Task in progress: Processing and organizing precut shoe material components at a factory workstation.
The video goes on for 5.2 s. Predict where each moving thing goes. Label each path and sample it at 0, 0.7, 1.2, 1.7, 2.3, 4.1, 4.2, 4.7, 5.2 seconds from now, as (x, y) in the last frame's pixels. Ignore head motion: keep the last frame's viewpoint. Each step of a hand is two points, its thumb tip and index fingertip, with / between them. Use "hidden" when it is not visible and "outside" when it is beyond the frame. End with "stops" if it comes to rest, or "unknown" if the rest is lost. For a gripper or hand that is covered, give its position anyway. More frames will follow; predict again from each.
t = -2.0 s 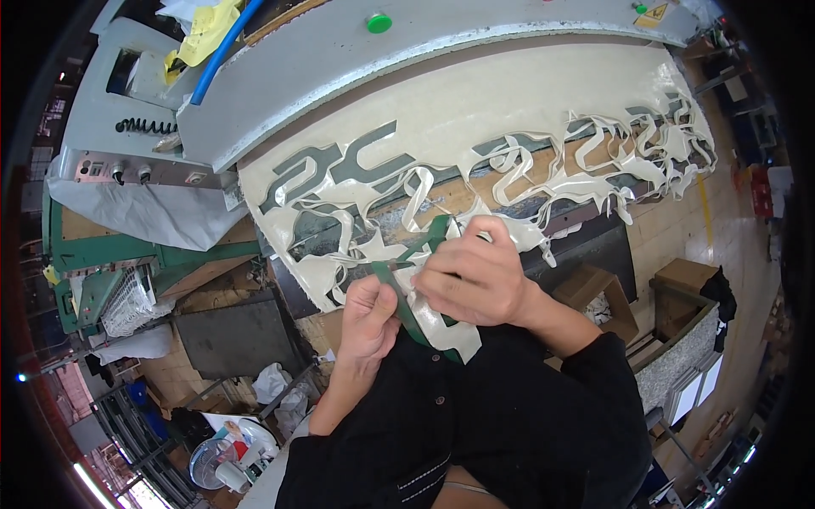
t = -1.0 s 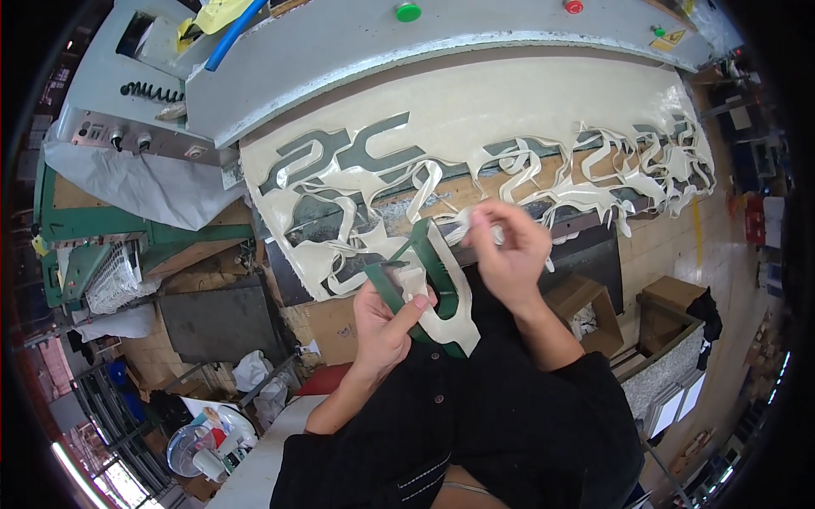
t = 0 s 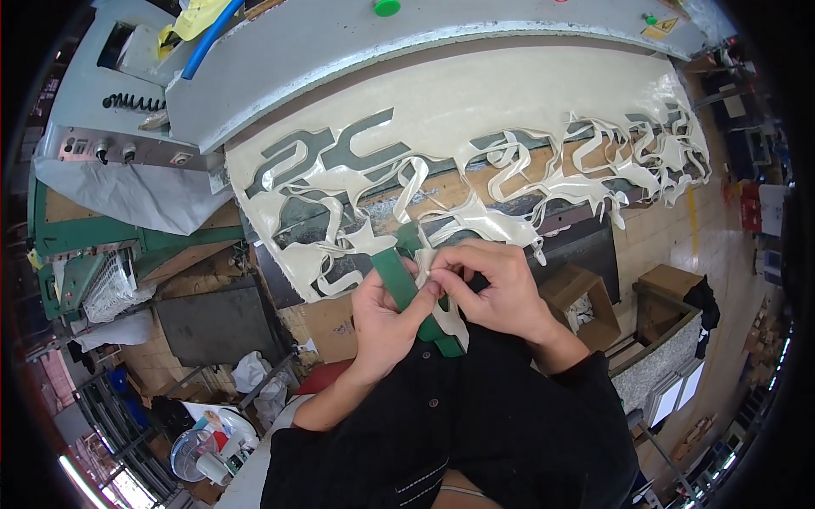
green metal cutting die: (413, 290) (411, 290) (416, 289) (394, 278) (318, 256) (385, 90) stops
bunch of cream Y-shaped cut pieces: (444, 309) (436, 281) (444, 258) (445, 268) (360, 258) (573, 140) (565, 146) (524, 180) (498, 159)
left hand: (433, 284)/(416, 265) (437, 280)/(421, 264) (422, 270)/(431, 259) (395, 273)/(426, 270) (294, 235)/(335, 245) (558, 171)/(546, 138) (553, 175)/(555, 151) (503, 210)/(510, 203) (508, 200)/(500, 173)
right hand: (440, 276)/(441, 265) (452, 256)/(458, 254) (436, 281)/(430, 255) (425, 272)/(432, 265) (351, 269)/(347, 252) (607, 104)/(591, 95) (597, 99)/(585, 85) (532, 135)/(527, 126) (524, 125)/(511, 120)

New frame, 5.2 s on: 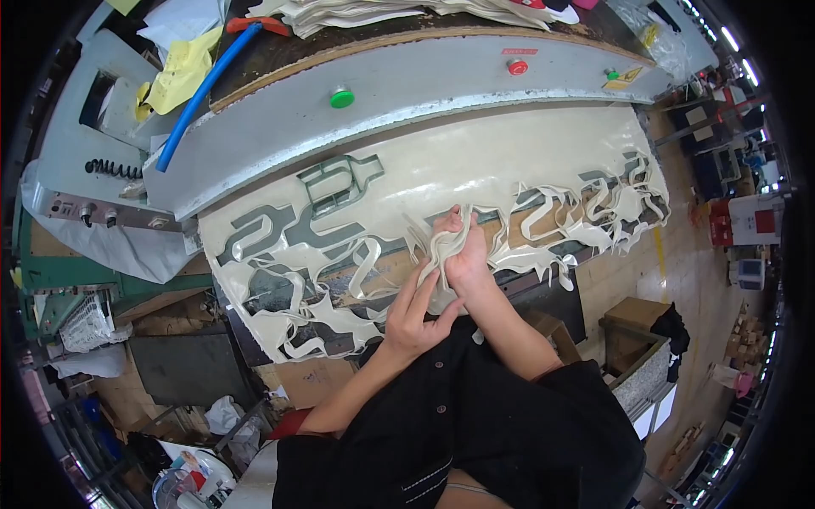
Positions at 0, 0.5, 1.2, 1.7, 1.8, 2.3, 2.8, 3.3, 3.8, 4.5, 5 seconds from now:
bunch of cream Y-shaped cut pieces: (442, 248) (430, 251) (411, 303) (404, 322) (400, 323) (412, 336) (455, 192) outside outside stops
sliding cutting board: (405, 266) (405, 266) (405, 266) (405, 266) (405, 266) (405, 266) (405, 266) (405, 266) (405, 266) (405, 266) (412, 229)
left hand: (447, 290)/(439, 270) (401, 266)/(397, 255) (397, 318)/(407, 304) (388, 322)/(383, 304) (386, 322)/(383, 303) (408, 333)/(413, 314) (449, 215)/(449, 198) outside outside (314, 40)/(296, 2) (393, 290)/(380, 274)
right hand: (472, 206)/(457, 206) (481, 196)/(474, 192) (425, 306)/(419, 300) (419, 334)/(405, 310) (409, 340)/(400, 312) (415, 337)/(410, 326) (451, 215)/(455, 173) outside (388, 8)/outside (422, 98)/(420, 57) (454, 280)/(455, 248)

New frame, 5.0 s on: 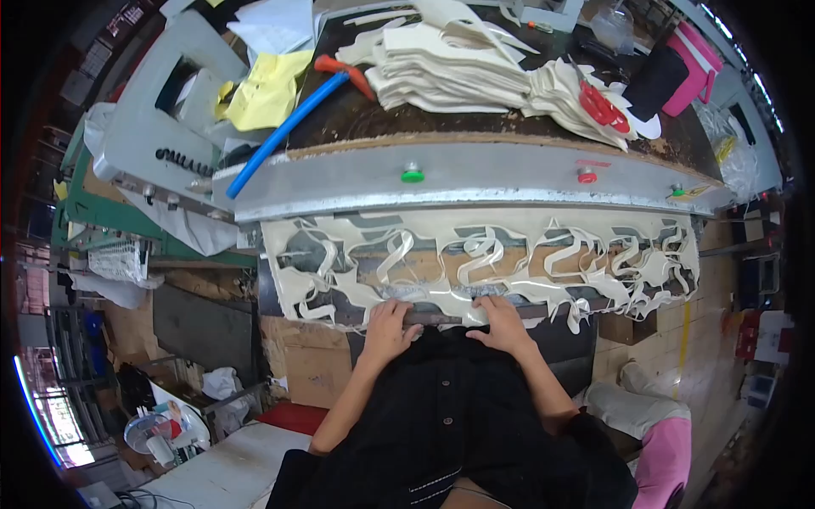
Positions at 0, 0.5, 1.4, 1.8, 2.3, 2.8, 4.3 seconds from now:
large cream sheet with cutouts: (484, 229) (483, 241) (446, 254) stops
sliding cutting board: (448, 270) (451, 284) (435, 298) stops
left hand: (417, 326)/(409, 310) (407, 328)/(405, 312) (388, 241)/(369, 211) (386, 253)/(382, 245) (383, 254)/(375, 246) (384, 253)/(372, 242) (393, 283)/(382, 272)
right hand: (469, 332)/(478, 305) (463, 338)/(482, 326) (435, 233)/(443, 208) (441, 236)/(445, 214) (439, 233)/(440, 208) (440, 232)/(442, 211) (440, 243)/(446, 223)

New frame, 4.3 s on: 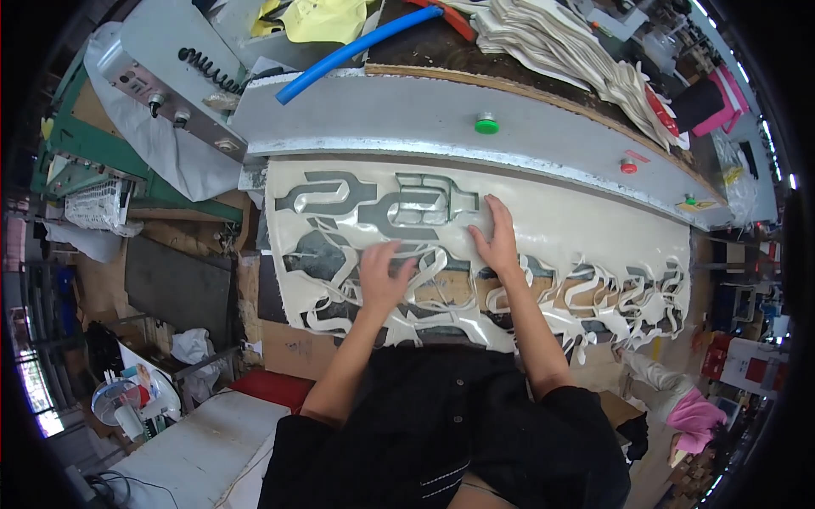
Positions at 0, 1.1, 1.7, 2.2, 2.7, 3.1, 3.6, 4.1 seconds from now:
green metal cutting die: (430, 200) hidden hidden (437, 208) (428, 193) (365, 229) (380, 271) (399, 331)
large cream sheet with cutouts: (478, 248) (479, 243) (485, 232) (496, 246) stops
bunch of cream Y-shaped cut pieces: hidden hidden hidden hidden (444, 209) (397, 221) (410, 265) (434, 319)
left hand: (414, 266)/(402, 249) (435, 337)/(428, 320) (436, 338)/(428, 324) (466, 221)/(462, 195) (438, 203)/(434, 174) (396, 239)/(356, 202) (398, 285)/(349, 255) (428, 367)/(398, 337)
right hand: (473, 224)/(483, 199) (492, 341)/(510, 327) (492, 335)/(510, 325) (475, 226)/(479, 200) (458, 204)/(460, 188) (448, 257)/(456, 236) (420, 242)/(435, 197) (444, 351)/(426, 338)

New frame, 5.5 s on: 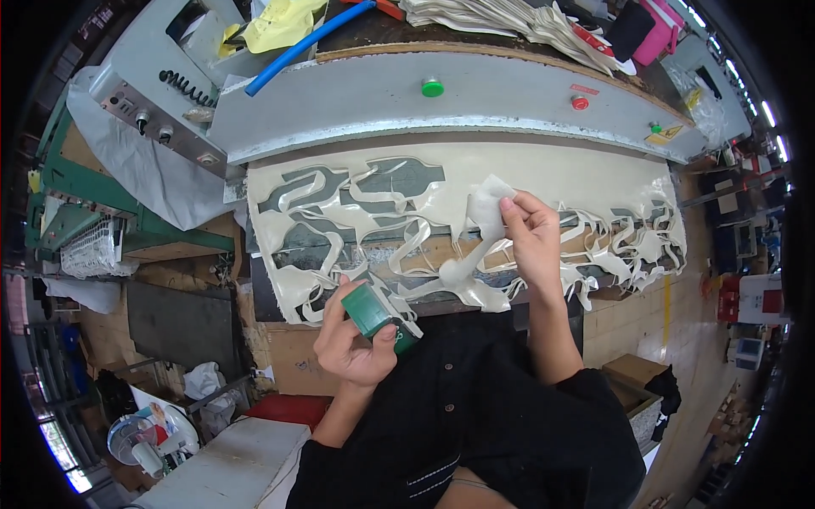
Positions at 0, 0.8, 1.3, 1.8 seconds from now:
green metal cutting die: (377, 314) (399, 294) (402, 294) (353, 261)
bunch of cream Y-shaped cut pieces: (481, 229) (420, 283) (424, 283) (497, 206)
left hand: (396, 317)/(375, 303) (423, 310)/(408, 284) (425, 314)/(412, 284) (301, 271)/(311, 255)
right hand: (501, 198)/(488, 193) (430, 293)/(412, 269) (433, 294)/(421, 269) (540, 179)/(526, 182)

